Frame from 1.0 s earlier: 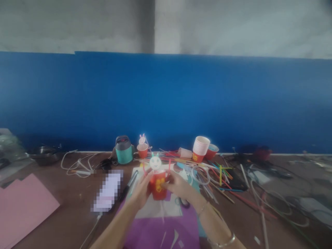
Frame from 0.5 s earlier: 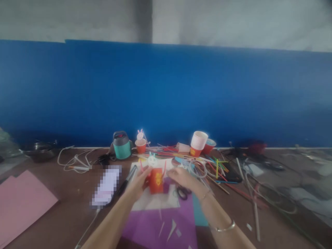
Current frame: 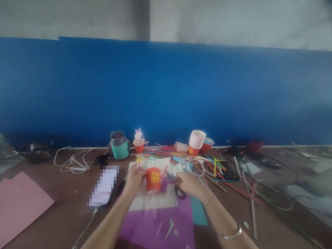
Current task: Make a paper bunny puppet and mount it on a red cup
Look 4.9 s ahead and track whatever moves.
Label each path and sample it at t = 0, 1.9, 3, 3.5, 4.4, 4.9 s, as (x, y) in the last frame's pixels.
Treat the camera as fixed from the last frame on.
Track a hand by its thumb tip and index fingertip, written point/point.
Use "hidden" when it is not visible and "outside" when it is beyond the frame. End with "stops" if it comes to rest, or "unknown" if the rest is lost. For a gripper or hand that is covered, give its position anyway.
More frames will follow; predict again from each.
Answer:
red cup with bunny puppet: (153, 180) (143, 177) (134, 169) (134, 169) (134, 169) (146, 189)
white paper sheet: (153, 196) (153, 196) (157, 163) (161, 169) (147, 210) (158, 209)
left hand: (145, 168)/(138, 163) (139, 170)/(143, 162) (148, 170)/(151, 170) (148, 186)/(150, 188) (171, 221)/(171, 218) (143, 198)/(146, 173)

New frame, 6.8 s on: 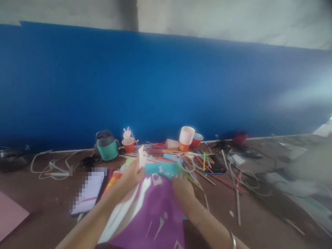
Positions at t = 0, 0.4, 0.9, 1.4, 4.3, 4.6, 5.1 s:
red cup with bunny puppet: (114, 181) (114, 181) (114, 181) (111, 186) (164, 147) (160, 152) (140, 173)
white paper sheet: hidden (142, 211) (133, 208) (128, 209) (149, 214) (138, 214) (131, 213)
right hand: (179, 184)/(174, 183) (176, 179)/(171, 176) (170, 173)/(164, 170) (123, 175)/(125, 177) (171, 143)/(173, 147) (169, 148)/(170, 152) (147, 162)/(142, 165)

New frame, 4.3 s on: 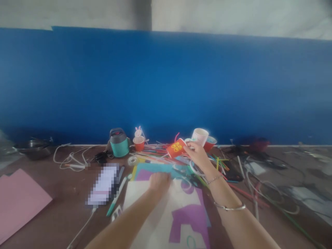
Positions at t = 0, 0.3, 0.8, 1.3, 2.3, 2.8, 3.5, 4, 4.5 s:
red cup with bunny puppet: (176, 149) (172, 153) (150, 172) (136, 167) stops
white paper sheet: (158, 214) (148, 213) (141, 212) (141, 212) (141, 210) (138, 208) (143, 202) (142, 201) (144, 205)
left hand: (168, 174)/(167, 181) (155, 172)/(158, 171) (130, 174)/(130, 173) (138, 167)/(136, 170) (148, 194)/(157, 190) (158, 195)/(162, 200) (176, 213)/(173, 205) (173, 213)/(171, 212) (172, 220)/(171, 219)
right hand: (183, 145)/(185, 149) (181, 150)/(181, 153) (158, 162)/(153, 165) (175, 160)/(174, 163) (169, 194)/(166, 191) (166, 193)/(166, 193) (175, 176)/(172, 181) (176, 164)/(174, 170) (193, 166)/(192, 170)

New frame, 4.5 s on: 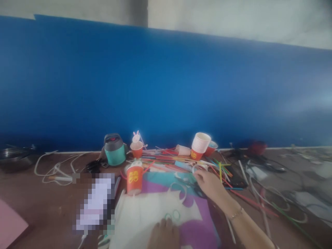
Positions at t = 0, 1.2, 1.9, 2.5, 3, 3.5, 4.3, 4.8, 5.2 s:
red cup with bunny puppet: (134, 178) (134, 178) (134, 178) (137, 176) (124, 170) (118, 176) (122, 176) (125, 177) (128, 178)
white paper sheet: (147, 219) (147, 219) (147, 219) (153, 230) stops
bunch of colored straws: (162, 164) (162, 164) (162, 164) (162, 164) (162, 164) (160, 170) (163, 171) (164, 163) (164, 169)
left hand: (175, 238)/(174, 236) (182, 248)/(179, 229) (173, 214)/(168, 215) (141, 175)/(122, 164) (126, 169)/(114, 163) (120, 177)/(109, 168) (125, 177)/(114, 168) (128, 178)/(117, 168) unknown
right hand: (196, 174)/(194, 177) (153, 193)/(145, 190) (174, 199)/(168, 198) (175, 195)/(169, 196) (160, 193)/(161, 178) (156, 184)/(163, 170) (177, 166)/(176, 168) (159, 180)/(158, 174) (151, 196)/(155, 178)

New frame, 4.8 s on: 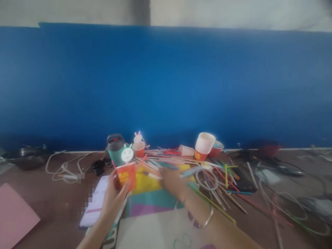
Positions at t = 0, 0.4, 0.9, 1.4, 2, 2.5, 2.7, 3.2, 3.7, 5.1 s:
red cup with bunny puppet: (127, 177) (130, 178) (134, 179) stops
white marker with red end: (154, 176) hidden hidden hidden (186, 200) (189, 199) (202, 205) (197, 202) (198, 201) (195, 203)
small green-outlined paper oval: (178, 244) (178, 244) (178, 244) (178, 244) (178, 244) (173, 219) (174, 215) (174, 214) (174, 214) (161, 209)
small green-outlined paper oval: (186, 240) (186, 240) (186, 240) (186, 240) (186, 240) (175, 218) (175, 213) (174, 209) (174, 209) (172, 212)
bunch of colored straws: (165, 164) (164, 171) stops
right hand: (161, 180)/(160, 175) (153, 197)/(157, 179) (171, 177)/(168, 179) (164, 185)/(163, 178) (180, 190)/(174, 183) (182, 193)/(183, 193) (184, 189)/(187, 199) (181, 190)/(180, 198) (183, 190)/(185, 202) (178, 195)/(181, 201)

